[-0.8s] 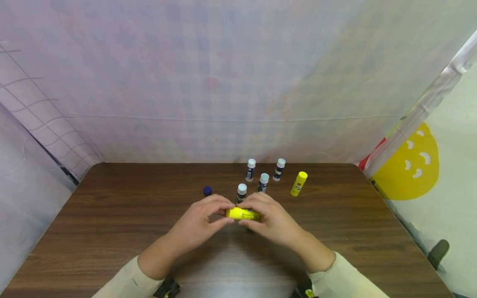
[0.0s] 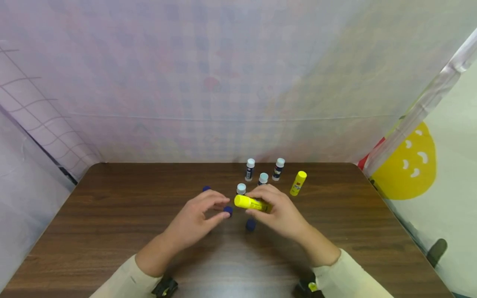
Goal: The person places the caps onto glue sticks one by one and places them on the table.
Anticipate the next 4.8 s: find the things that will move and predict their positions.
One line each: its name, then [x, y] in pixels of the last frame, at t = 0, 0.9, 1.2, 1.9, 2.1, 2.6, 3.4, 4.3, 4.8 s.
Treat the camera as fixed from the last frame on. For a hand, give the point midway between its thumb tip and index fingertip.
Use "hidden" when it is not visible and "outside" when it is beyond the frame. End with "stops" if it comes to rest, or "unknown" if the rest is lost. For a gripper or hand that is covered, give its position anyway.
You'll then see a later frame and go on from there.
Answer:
yellow glue stick: [250, 203] [272, 181] [285, 174] [304, 164] [307, 165] [316, 166] [315, 177] [309, 184] [308, 184]
left hand: [237, 208] [230, 201] [228, 201] [226, 206] [226, 208] [225, 213] [224, 219] [222, 222] [219, 227]
right hand: [253, 204] [275, 182] [286, 173] [306, 162] [309, 161] [317, 161] [318, 174] [314, 180] [312, 180]

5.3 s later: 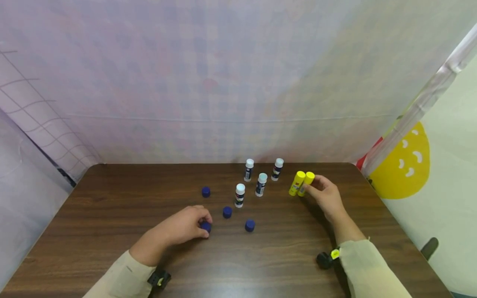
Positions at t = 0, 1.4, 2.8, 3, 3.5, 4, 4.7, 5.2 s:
dark blue cap: [206, 227] [208, 224] [213, 221] stops
left hand: [218, 228] [220, 223] [223, 220] stops
right hand: [310, 180] [322, 169] [300, 163] [293, 163] [277, 170] [270, 174] [267, 181] [267, 182]

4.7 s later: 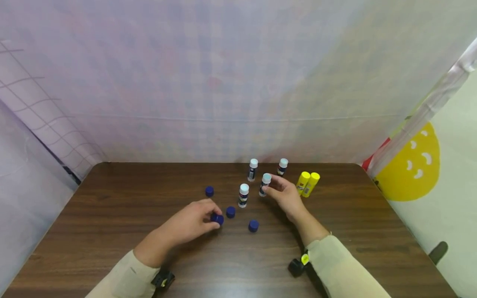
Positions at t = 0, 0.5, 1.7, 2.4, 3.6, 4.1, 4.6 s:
dark blue glue stick: [265, 185] [265, 185] [265, 185] [263, 187] [255, 193] stops
dark blue cap: [218, 219] [218, 219] [218, 211] [221, 200] [234, 191] stops
left hand: [227, 219] [228, 219] [228, 212] [232, 201] [243, 194] stops
right hand: [271, 181] [271, 182] [271, 183] [268, 184] [259, 191] [257, 195] [255, 196]

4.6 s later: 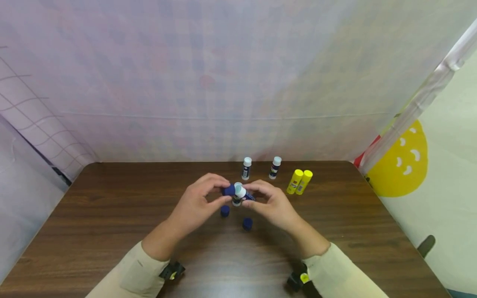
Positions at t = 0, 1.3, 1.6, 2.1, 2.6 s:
dark blue cap: [229, 190] [231, 195] stops

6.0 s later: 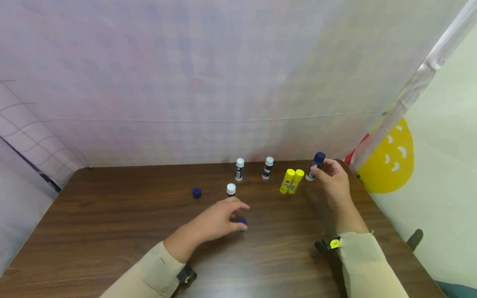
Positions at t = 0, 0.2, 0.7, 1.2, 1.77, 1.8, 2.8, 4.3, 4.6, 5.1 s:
dark blue glue stick: [314, 170] [311, 174] [306, 182] stops
dark blue cap: [319, 157] [316, 164] [311, 172] [309, 174] stops
dark blue cap: [242, 223] [242, 223] [241, 224] [240, 226] [241, 226] [242, 225] [230, 219] stops
left hand: [255, 216] [255, 217] [254, 223] [252, 225] [252, 225] [253, 225] [240, 217] stops
right hand: [319, 164] [317, 170] [311, 178] [309, 179] [308, 180] [308, 180] [321, 164] [274, 151] [273, 152] [275, 155]

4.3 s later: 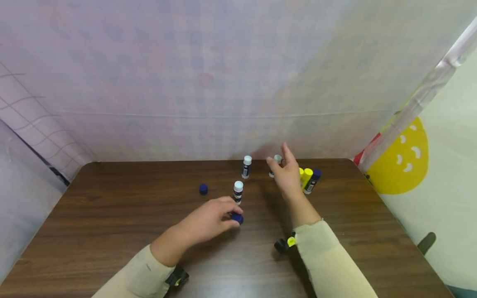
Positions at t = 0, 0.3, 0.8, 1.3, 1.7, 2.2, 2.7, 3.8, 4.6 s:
dark blue glue stick: [277, 163] [277, 163] [277, 163] [275, 163] [274, 163] [273, 164] [271, 166] [265, 177] [259, 183]
dark blue cap: [237, 219] [237, 218] [237, 219] [238, 219] [238, 220] [237, 219] [238, 218] [238, 209] [234, 193]
left hand: [247, 217] [247, 217] [247, 217] [247, 217] [247, 217] [248, 217] [247, 217] [247, 209] [242, 195]
right hand: [282, 149] [281, 150] [283, 153] [276, 161] [275, 162] [274, 162] [272, 163] [266, 175] [260, 181]

